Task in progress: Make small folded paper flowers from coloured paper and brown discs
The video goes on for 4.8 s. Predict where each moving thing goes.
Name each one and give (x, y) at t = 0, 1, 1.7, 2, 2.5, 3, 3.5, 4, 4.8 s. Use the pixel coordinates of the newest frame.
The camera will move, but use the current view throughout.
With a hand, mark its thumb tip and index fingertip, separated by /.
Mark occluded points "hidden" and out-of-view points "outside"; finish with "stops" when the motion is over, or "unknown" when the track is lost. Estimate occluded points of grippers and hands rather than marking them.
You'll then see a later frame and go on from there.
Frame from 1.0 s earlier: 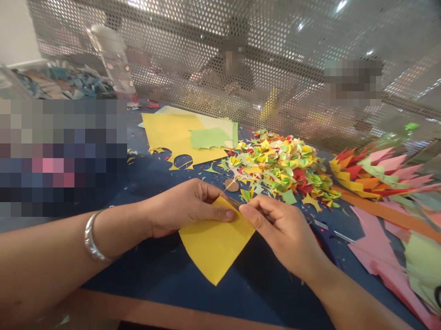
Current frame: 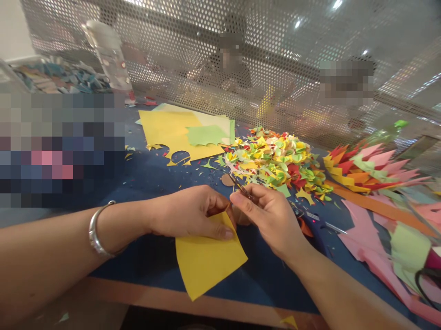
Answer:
small yellow paper sheet: (208, 255) (172, 232) stops
thin yellow paper strip: (229, 207) (235, 189) (217, 155) (224, 177) (236, 197) (239, 199) (238, 202) (242, 208) (239, 203)
red-handled thread snips: (243, 190) (249, 189) (235, 214) (229, 229) (235, 236) stops
left hand: (237, 238)/(231, 241) (238, 192)/(238, 195) (222, 143)/(218, 152) (231, 165)/(226, 171) (245, 188)/(235, 194) (246, 205)/(242, 211) (251, 213)/(241, 214) (250, 213)/(245, 219) (248, 216)/(239, 217)
right hand: (232, 196)/(236, 208) (233, 195)/(238, 204) (225, 221)/(228, 219) (220, 240)/(224, 227) (245, 212)/(238, 203) (244, 204)/(242, 204) (239, 204)/(242, 203) (241, 203)/(248, 201) (243, 200)/(248, 200)

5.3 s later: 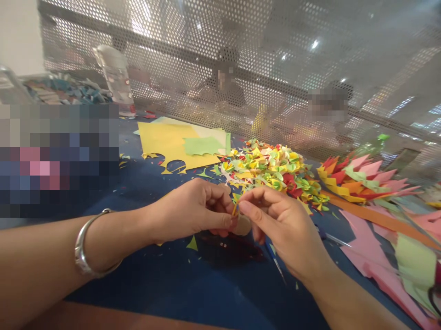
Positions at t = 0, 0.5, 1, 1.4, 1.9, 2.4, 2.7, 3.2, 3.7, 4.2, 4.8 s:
thin yellow paper strip: (235, 209) (239, 205) (239, 208) (239, 207) (239, 204) (239, 203) (239, 203) (239, 207) (241, 206) (230, 189) (227, 187)
thin blue quilling tool: (275, 259) (275, 259) (275, 259) (275, 259) (275, 259) (275, 259) (275, 259) (275, 259) (275, 259) (275, 259) (251, 224)
left hand: (241, 222)/(235, 223) (247, 217)/(233, 211) (247, 216)/(236, 207) (243, 221)/(237, 218) (243, 217)/(235, 217) (243, 216)/(234, 217) (245, 217)/(234, 219) (247, 220)/(234, 224) (247, 212)/(230, 194) (238, 195)/(231, 189) (232, 191)/(228, 190)
right hand: (240, 202)/(241, 208) (247, 194)/(245, 202) (242, 199)/(243, 208) (243, 198)/(243, 210) (247, 193)/(244, 212) (245, 196)/(244, 211) (243, 197)/(242, 208) (243, 198)/(242, 209) (243, 199)/(243, 212) (255, 209)/(259, 220) (282, 228)/(284, 235)

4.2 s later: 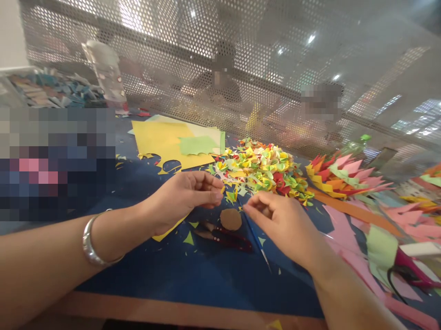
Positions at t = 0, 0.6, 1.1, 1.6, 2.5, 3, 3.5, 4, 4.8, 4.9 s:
thin yellow paper strip: (223, 190) (221, 187) (218, 202) (217, 213) (217, 191) (216, 189) (217, 197) (220, 200) (222, 204) (222, 204)
thin blue quilling tool: (260, 247) (241, 218) (229, 199) (236, 201) (249, 187) (246, 184) (237, 191) (238, 202) (239, 207) (239, 206)
dark blue scissors: hidden (312, 221) hidden hidden (299, 238) (293, 210) hidden hidden hidden hidden
left hand: (229, 195)/(224, 189) (225, 192)/(221, 191) (228, 204)/(225, 201) (234, 200)/(217, 210) (224, 176)/(218, 190) (225, 175)/(217, 188) (230, 188)/(223, 194) (234, 189)/(226, 197) (232, 193)/(226, 202) (232, 194)/(227, 201)
right hand: (245, 206)/(249, 216) (270, 222)/(271, 229) (250, 224)/(253, 230) (250, 227)/(252, 234) (306, 257)/(313, 257) (296, 218)/(302, 218) (245, 197)/(243, 203) (245, 201)/(242, 210) (245, 209)/(243, 216) (247, 209)/(243, 216)

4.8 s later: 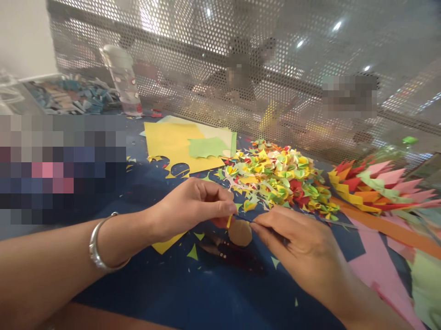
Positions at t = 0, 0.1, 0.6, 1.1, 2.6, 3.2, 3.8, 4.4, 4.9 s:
thin yellow paper strip: (229, 220) (230, 220) (226, 228) (226, 226) (232, 221) (234, 226) (234, 229) (235, 239) (236, 231)
thin blue quilling tool: (250, 223) (249, 222) (250, 222) (250, 222) (247, 214) (250, 218) (248, 219) (248, 223) (248, 224)
left hand: (243, 208)/(235, 217) (242, 209)/(235, 217) (238, 217)/(238, 213) (238, 214)/(236, 211) (243, 213)/(239, 210) (243, 218)/(243, 201) (246, 218)/(237, 215) (245, 225)/(239, 217) (239, 223)/(241, 223)
right hand: (257, 226)/(254, 233) (258, 227)/(254, 233) (258, 228)/(253, 234) (257, 227)/(252, 226) (255, 223)/(250, 219) (257, 224)/(252, 228) (256, 224)/(250, 228) (256, 231)/(247, 232) (256, 229)/(250, 232)

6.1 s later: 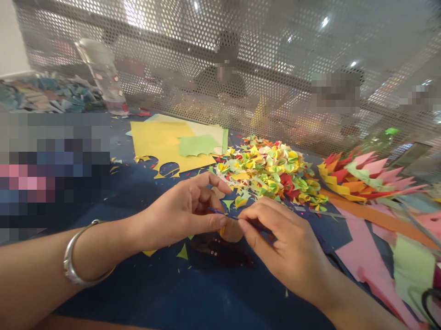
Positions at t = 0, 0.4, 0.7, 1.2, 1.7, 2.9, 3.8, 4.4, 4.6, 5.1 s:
thin yellow paper strip: (223, 230) (229, 221) (228, 225) (227, 234) (231, 228) (227, 221) (228, 225) (228, 219) (229, 225) (226, 252)
thin blue quilling tool: (236, 219) (258, 216) (254, 216) (256, 219) (258, 220) (261, 216) (255, 226) (239, 220) (239, 223) (243, 236)
left hand: (232, 221)/(228, 195) (234, 224)/(230, 197) (230, 230)/(234, 204) (232, 225)/(232, 203) (236, 233)/(226, 212) (229, 228)/(221, 217) (240, 235)/(225, 220) (237, 222)/(234, 217) (238, 229)/(236, 223) (240, 233)/(232, 244)
right hand: (246, 222)/(242, 230) (238, 222)/(238, 224) (232, 225)/(232, 227) (235, 221)/(236, 231) (239, 222)/(239, 232) (235, 220)/(234, 228) (235, 226)/(238, 241) (235, 222)/(242, 238) (241, 223)/(245, 235) (242, 230)/(244, 241)

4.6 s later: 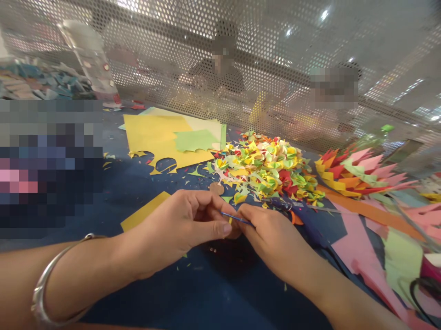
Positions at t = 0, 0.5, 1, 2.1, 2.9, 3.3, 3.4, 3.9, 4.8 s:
thin yellow paper strip: (229, 222) (226, 249) (213, 230) (212, 234) (211, 228) (212, 227) (213, 227) (215, 226) hidden
thin blue quilling tool: (238, 219) (242, 233) (232, 220) (232, 223) (232, 222) (231, 225) (231, 223) (233, 225) (234, 226)
left hand: (239, 226)/(237, 220) (240, 230)/(232, 241) (229, 218)/(225, 219) (229, 224)/(226, 221) (226, 222)/(224, 206) (227, 225)/(224, 200) (226, 223)/(224, 199) (226, 216)/(223, 198) (219, 228)/(225, 199)
right hand: (241, 219)/(245, 231) (241, 227)/(243, 237) (235, 223)/(241, 239) (239, 225)/(237, 237) (241, 222)/(236, 233) (241, 225)/(239, 235) stops

